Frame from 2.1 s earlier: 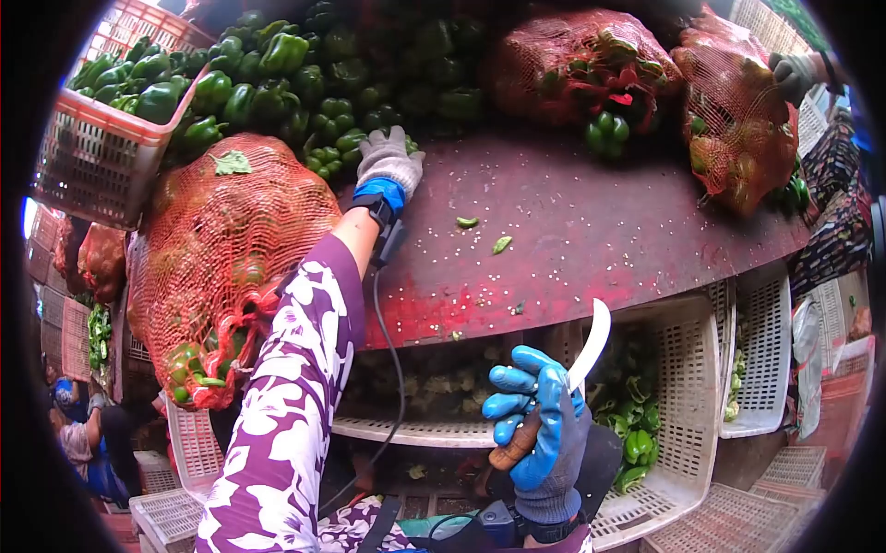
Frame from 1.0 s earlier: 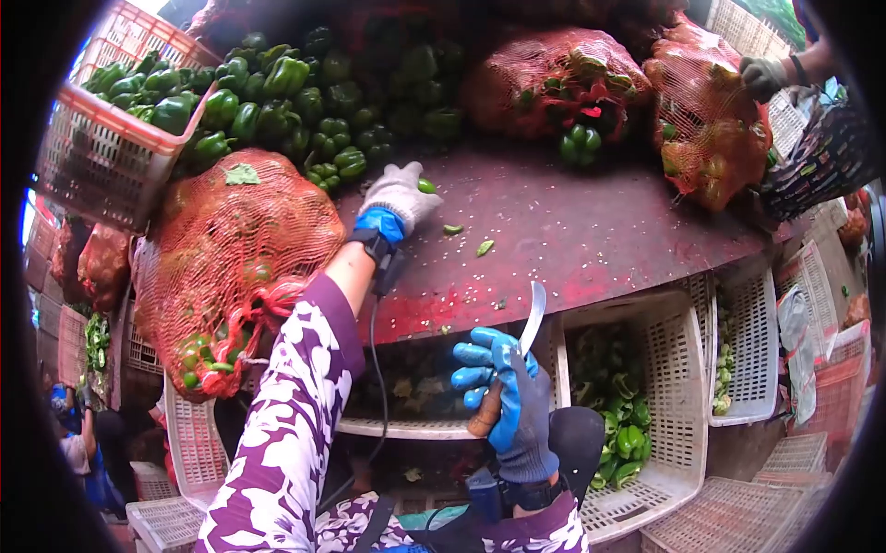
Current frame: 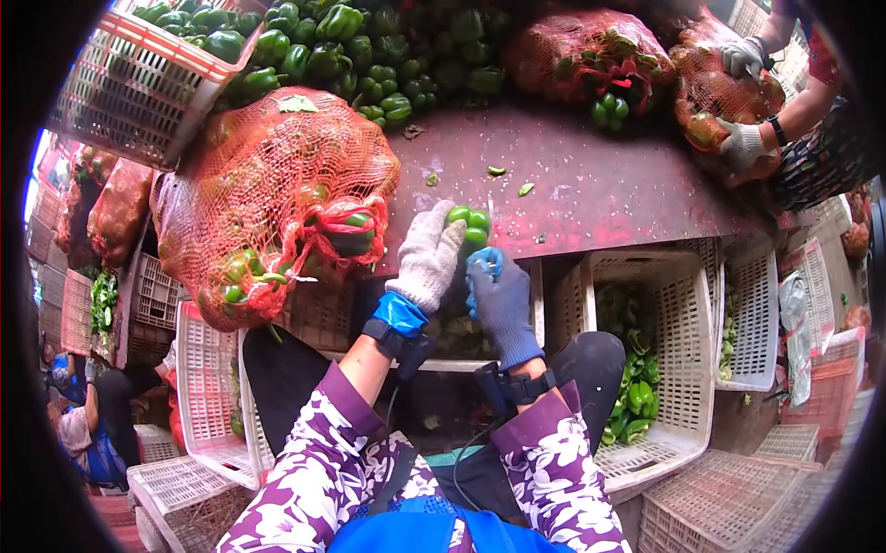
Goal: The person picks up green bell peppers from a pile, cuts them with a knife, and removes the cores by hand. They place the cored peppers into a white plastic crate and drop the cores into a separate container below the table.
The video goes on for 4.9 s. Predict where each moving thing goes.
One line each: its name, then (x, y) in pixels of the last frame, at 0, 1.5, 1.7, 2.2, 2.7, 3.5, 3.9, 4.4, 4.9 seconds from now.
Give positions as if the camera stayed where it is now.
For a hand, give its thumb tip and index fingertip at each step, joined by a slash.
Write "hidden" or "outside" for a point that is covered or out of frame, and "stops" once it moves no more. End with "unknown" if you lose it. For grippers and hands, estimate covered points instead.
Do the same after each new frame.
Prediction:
curved knife with wooden handle: (483, 259) (501, 256) (483, 261) (494, 256) (497, 255) (504, 277) (508, 278) (507, 282) (524, 287)
green bell pepper: (468, 228) (440, 236) (446, 245) (474, 249) (472, 270) (471, 295) (466, 312) (466, 317) (474, 324)
left hand: (457, 227)/(447, 208) (426, 230)/(419, 217) (436, 239)/(430, 227) (459, 255)/(468, 221) (466, 262)/(486, 231) (461, 284)/(464, 248) (459, 304)/(465, 271) (454, 313)/(461, 262) (454, 317)/(468, 276)
right hand: (470, 260)/(474, 266) (490, 240)/(481, 242) (475, 243)/(467, 244) (471, 259)/(470, 265) (476, 256)/(477, 269) (468, 297)/(471, 268) (470, 306)/(465, 278) (473, 310)/(461, 281) (487, 315)/(468, 291)

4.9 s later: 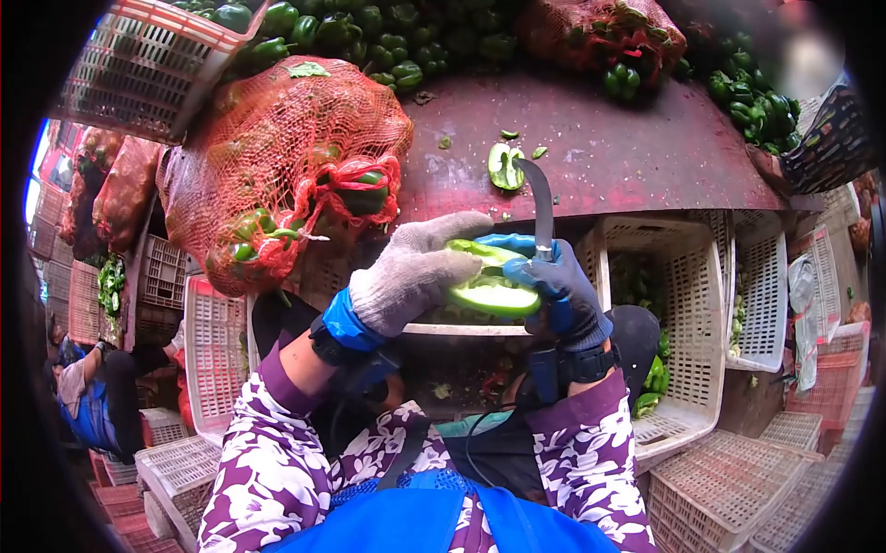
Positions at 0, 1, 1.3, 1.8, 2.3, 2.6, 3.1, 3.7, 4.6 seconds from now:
curved knife with wooden handle: (543, 238) (637, 293) (642, 255) (653, 245) (643, 210) (645, 215) (590, 217) (521, 228) hidden
green bell pepper: (491, 278) (684, 261) (687, 353) hidden hidden hidden hidden hidden hidden
green bell pepper: hidden hidden hidden hidden hidden (429, 58) (462, 92) (484, 186) (488, 184)
cut green pepper half: (507, 166) (507, 166) (524, 165) (684, 255) hidden hidden hidden hidden hidden
left hand: (473, 266)/(485, 228) (466, 229)/(460, 224) (523, 190)/(513, 154) (583, 172)/(589, 140) (421, 81)/(410, 61) (434, 79)/(421, 58) (471, 102)/(458, 83) (482, 208)/(474, 163) (503, 196)/(481, 158)
right hand: (506, 266)/(486, 243) (682, 255)/(650, 200) (680, 243)/(645, 190) (691, 259)/(620, 216) (642, 213)/(585, 206) (642, 220)/(608, 193) (587, 201)/(551, 198) (500, 225)/(491, 224) (476, 218)/(468, 223)

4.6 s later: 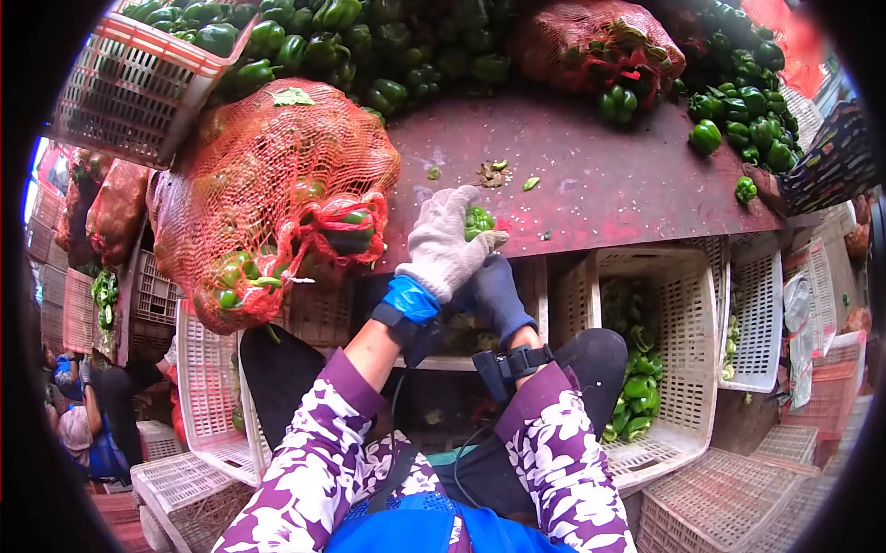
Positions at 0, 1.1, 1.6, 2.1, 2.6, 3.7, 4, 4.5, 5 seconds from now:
curved knife with wooden handle: hidden (492, 245) (499, 251) (526, 265) (534, 287) (650, 339) (627, 308) (568, 297) (569, 277)
green bell pepper: (476, 224) (441, 232) (466, 248) (479, 267) (485, 298) (689, 326) (669, 408) hidden hidden
cut green pepper half: hidden (501, 230) (501, 230) (501, 230) (501, 230) (501, 230) (511, 224) (707, 354) hidden
left hand: (492, 237)/(470, 196) (428, 238)/(414, 223) (451, 262)/(439, 248) (473, 292)/(465, 279) (482, 333)/(479, 320) (459, 293)/(444, 236) (512, 242)/(513, 203) (540, 129)/(531, 98) (402, 95)/(396, 77)
right hand: (464, 256)/(456, 260) (471, 241)/(463, 246) (461, 259)/(467, 236) (485, 277)/(481, 256) (492, 315)/(479, 284) (673, 311)/(639, 274) (659, 291)/(636, 258) (586, 270)/(558, 255) (581, 259)/(545, 246)

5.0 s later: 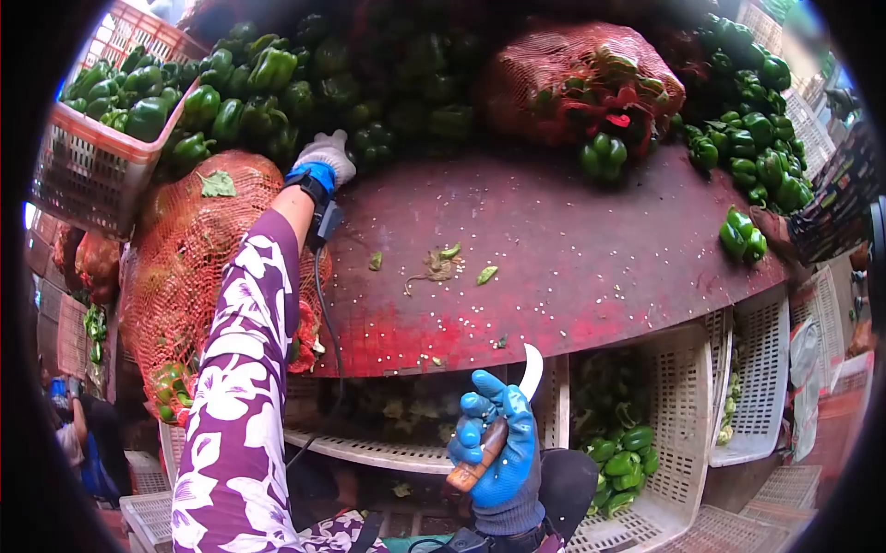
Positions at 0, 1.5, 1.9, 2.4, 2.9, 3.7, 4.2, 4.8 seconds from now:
curved knife with wooden handle: (507, 419) (438, 358) (434, 363) (429, 365) (429, 364) (425, 382) (451, 418) (483, 397)
green bell pepper: (327, 149) (430, 327) (426, 326) (424, 326) (427, 330) (409, 329) (398, 309) (438, 405)
left hand: (342, 166)/(338, 141) (415, 315)/(402, 288) (419, 319)/(402, 291) (417, 315)/(401, 291) (431, 326)/(407, 291) (381, 327)/(383, 291) (375, 308)/(369, 276) (400, 425)/(417, 391)
right hand: (524, 399)/(482, 378) (418, 365)/(415, 383) (414, 365)/(410, 388) (411, 375)/(407, 394) (411, 371)/(409, 382) (408, 369)/(405, 390) (431, 428)/(433, 437) (435, 407)/(440, 373)

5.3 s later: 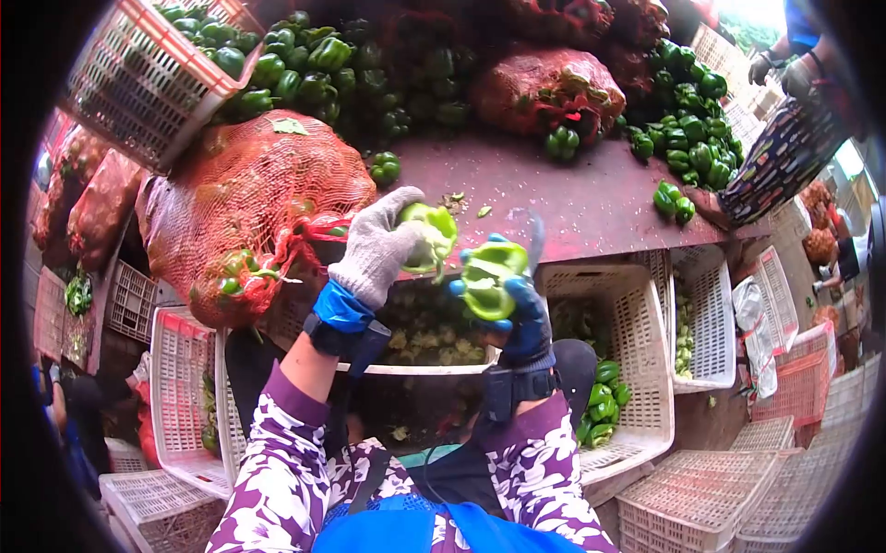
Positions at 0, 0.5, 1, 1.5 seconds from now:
curved knife with wooden handle: (532, 270) (522, 272) (514, 274) (481, 286)
green bell pepper: (426, 236) (464, 232) (467, 271) (444, 308)
left hand: (416, 224)/(418, 198) (456, 225)/(456, 205) (458, 280)/(444, 261) (434, 309)/(439, 271)
right hand: (519, 278)/(501, 241) (507, 271)/(495, 255) (490, 283)/(472, 268) (461, 302)/(444, 295)

